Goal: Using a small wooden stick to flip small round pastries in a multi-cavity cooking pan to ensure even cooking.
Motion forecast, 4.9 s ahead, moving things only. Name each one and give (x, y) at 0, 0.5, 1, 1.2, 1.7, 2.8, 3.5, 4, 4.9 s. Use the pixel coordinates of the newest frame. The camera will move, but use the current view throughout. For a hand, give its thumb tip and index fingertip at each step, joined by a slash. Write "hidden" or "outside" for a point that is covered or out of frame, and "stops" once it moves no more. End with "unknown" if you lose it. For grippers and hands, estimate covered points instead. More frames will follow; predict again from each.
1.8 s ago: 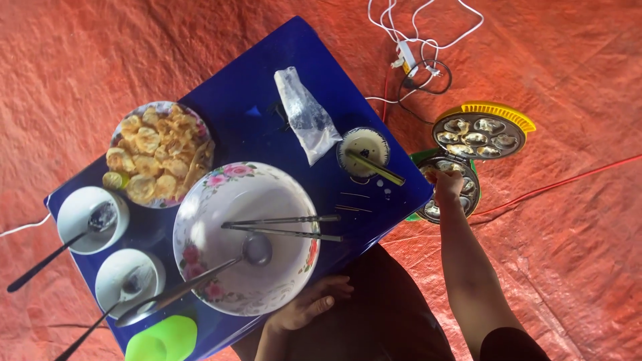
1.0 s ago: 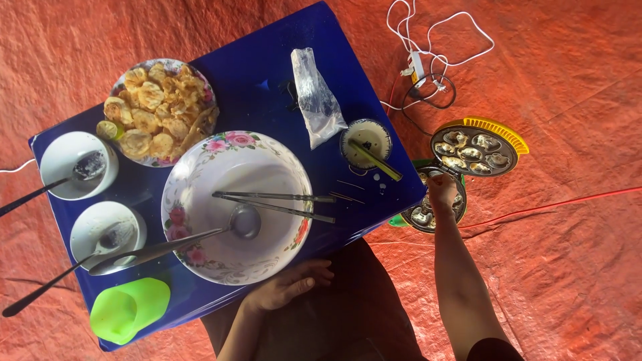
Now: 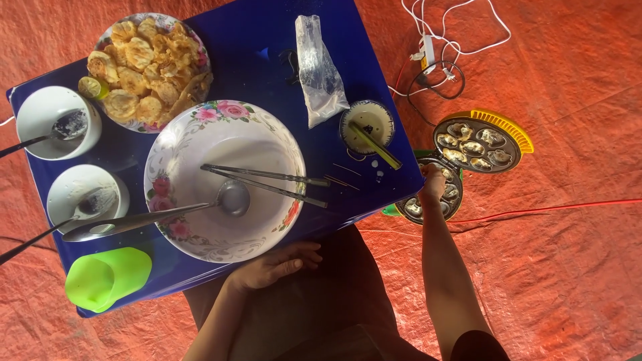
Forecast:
right hand: (421, 173)/(417, 171) (422, 168)/(421, 170) (417, 167)/(416, 170) (419, 169)/(416, 172) (417, 165)/(418, 174) (437, 176)/(432, 178) (432, 166)/(427, 170) stops

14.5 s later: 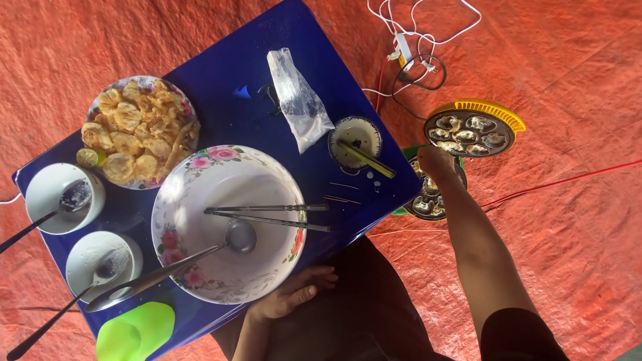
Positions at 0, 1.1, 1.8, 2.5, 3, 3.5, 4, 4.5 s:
small wooden stick: hidden (416, 160) (418, 161) hidden hidden hidden (433, 163) (426, 164)
right hand: (424, 156)/(424, 165) (427, 159)/(416, 160) (426, 157)/(420, 161) (422, 161)/(419, 165) (426, 162)/(424, 167) (424, 166)/(419, 169) (435, 158)/(430, 162) (434, 164)/(429, 168)

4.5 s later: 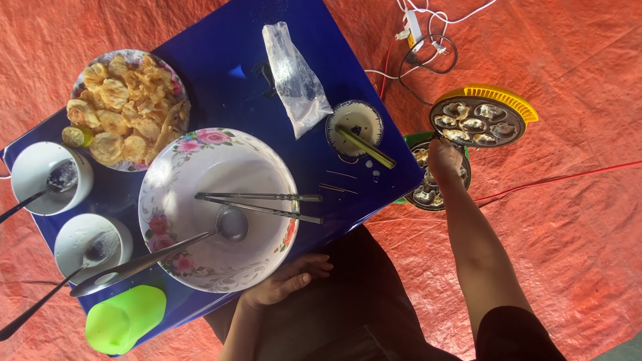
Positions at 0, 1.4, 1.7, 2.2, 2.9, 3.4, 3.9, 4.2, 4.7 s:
right hand: (438, 152)/(432, 156) (432, 151)/(429, 151) (433, 153)/(431, 151) (435, 147)/(429, 152) (430, 154)/(424, 156) (437, 151)/(429, 155) (434, 153)/(426, 154) (439, 155)/(434, 158) (430, 164)/(432, 163)

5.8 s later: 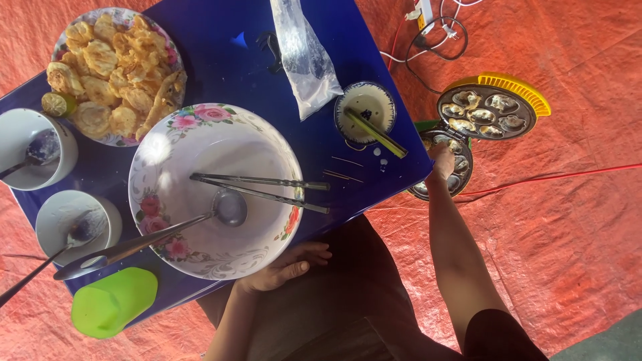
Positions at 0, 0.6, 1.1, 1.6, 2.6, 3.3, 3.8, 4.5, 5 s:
small wooden stick: (431, 150) (431, 150) (432, 150) (426, 145) (424, 145) (427, 146) (420, 141) (421, 146) (423, 180)
right hand: (433, 150)/(434, 154) (435, 144)/(435, 144) (441, 152)/(435, 145) (428, 152)/(423, 145) (421, 152)/(423, 145) (424, 153)/(423, 149) (423, 147)/(421, 147) (422, 144)/(422, 143) (420, 189)/(422, 178)

